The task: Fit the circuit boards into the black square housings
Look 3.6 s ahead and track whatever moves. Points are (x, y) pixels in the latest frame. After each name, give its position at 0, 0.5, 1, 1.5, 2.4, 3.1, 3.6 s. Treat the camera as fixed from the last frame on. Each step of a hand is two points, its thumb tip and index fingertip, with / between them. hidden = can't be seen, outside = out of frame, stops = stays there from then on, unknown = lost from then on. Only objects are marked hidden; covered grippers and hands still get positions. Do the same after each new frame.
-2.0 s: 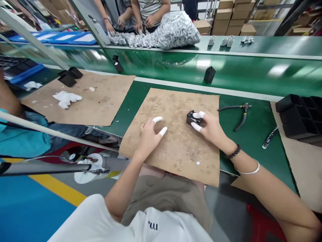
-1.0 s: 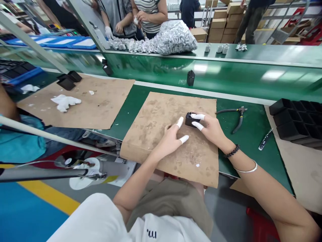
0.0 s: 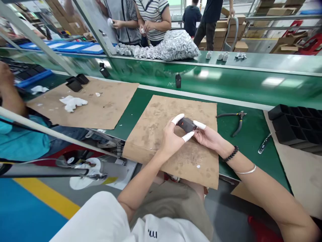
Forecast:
black housing with fitted circuit board: (187, 125) (191, 129) (182, 119) (186, 107) (193, 93) (200, 87) (195, 79)
left hand: (191, 131)/(183, 114) (192, 138)/(186, 122) (178, 121)/(189, 122) (181, 97)/(192, 108) (200, 101)/(197, 96) (203, 95)/(201, 88) (209, 90)/(205, 74)
right hand: (192, 121)/(191, 123) (197, 122)/(199, 126) (193, 123)/(188, 124) (194, 123)/(194, 121) (195, 124)/(192, 123) stops

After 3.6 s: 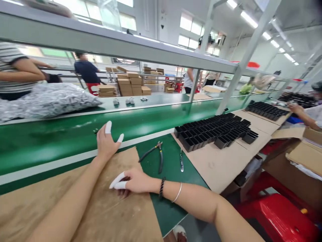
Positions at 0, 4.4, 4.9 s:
left hand: (122, 136)/(109, 123) (219, 134)/(224, 127) (223, 144)/(236, 140)

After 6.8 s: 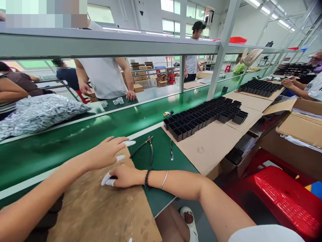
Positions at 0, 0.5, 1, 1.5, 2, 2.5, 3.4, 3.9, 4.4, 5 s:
black square housing: hidden hidden outside outside outside outside (63, 229) (63, 230) (71, 222) (69, 216)
circuit board with black plug cap: (168, 114) (164, 115) (145, 133) (105, 174) (106, 170) (100, 180) (105, 182) (92, 180) (76, 186) (48, 212)
left hand: (115, 153)/(126, 148) (162, 119)/(159, 110) unknown

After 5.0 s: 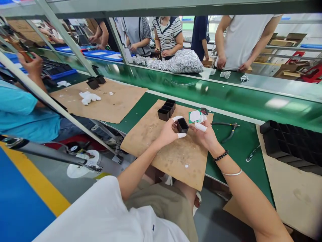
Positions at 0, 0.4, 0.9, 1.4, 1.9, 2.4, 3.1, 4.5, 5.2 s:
black square housing: (182, 126) (185, 131) (185, 132) (181, 123) stops
circuit board with black plug cap: (196, 117) (202, 114) (194, 119) (189, 122) (188, 123) stops
left hand: (184, 135)/(182, 119) (190, 137)/(178, 135) (185, 141)/(189, 125) (184, 131)/(184, 116) (185, 130)/(185, 115) (185, 130)/(186, 115) (183, 129)/(185, 115) (184, 130)/(185, 115) (186, 132)/(185, 117)
right hand: (194, 124)/(198, 114) (199, 120)/(202, 113) (192, 125)/(196, 115) (186, 130)/(192, 117) (185, 132)/(191, 117) (186, 131)/(190, 117) stops

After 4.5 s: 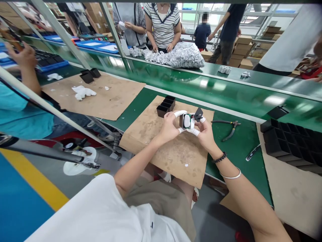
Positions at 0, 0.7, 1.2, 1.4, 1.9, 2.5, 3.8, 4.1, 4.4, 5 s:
black square housing: (183, 121) (182, 122) (181, 123) (181, 123) (181, 122) (181, 125) stops
left hand: (184, 128)/(186, 113) (186, 130)/(185, 115) (186, 129)/(184, 115) (186, 130)/(184, 115) (187, 129)/(185, 114) (189, 137)/(185, 116) (188, 136)/(181, 116) (188, 135)/(182, 116) (188, 134)/(182, 116) (187, 133)/(181, 116)
right hand: (185, 129)/(190, 115) (184, 129)/(188, 116) (184, 128)/(187, 116) (184, 128)/(187, 116) (186, 130)/(190, 116) (189, 136)/(192, 117) (186, 136)/(188, 118) (185, 136)/(189, 118) (185, 135)/(188, 119) (183, 134)/(187, 122)

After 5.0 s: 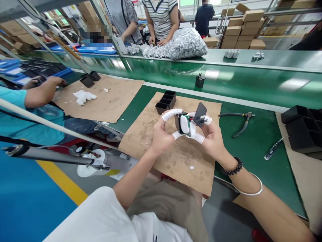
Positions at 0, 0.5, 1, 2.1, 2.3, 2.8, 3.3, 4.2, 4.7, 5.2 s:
black square housing: (179, 124) (179, 125) (179, 132) (178, 131) (180, 130) (180, 130) (192, 116) (192, 119) (187, 129) (187, 129)
circuit board with black plug cap: (186, 124) (184, 123) (178, 122) (183, 124) (186, 123) (185, 122) (199, 115) (195, 116) (181, 127) (181, 127)
left hand: (189, 132)/(181, 112) (189, 134)/(181, 114) (175, 134)/(183, 126) (183, 135)/(176, 118) (183, 136)/(178, 125) (184, 133)/(178, 118) (184, 133)/(177, 115) (174, 126)/(174, 118) (181, 127)/(185, 123) (180, 128)/(185, 124)
right hand: (184, 135)/(188, 119) (182, 131)/(186, 117) (194, 119)/(193, 115) (187, 129)/(182, 124) (190, 126)/(184, 121) (187, 123)/(186, 123) (192, 125)/(193, 117) (192, 123)/(193, 116) (185, 135)/(182, 121) (185, 134)/(182, 119)

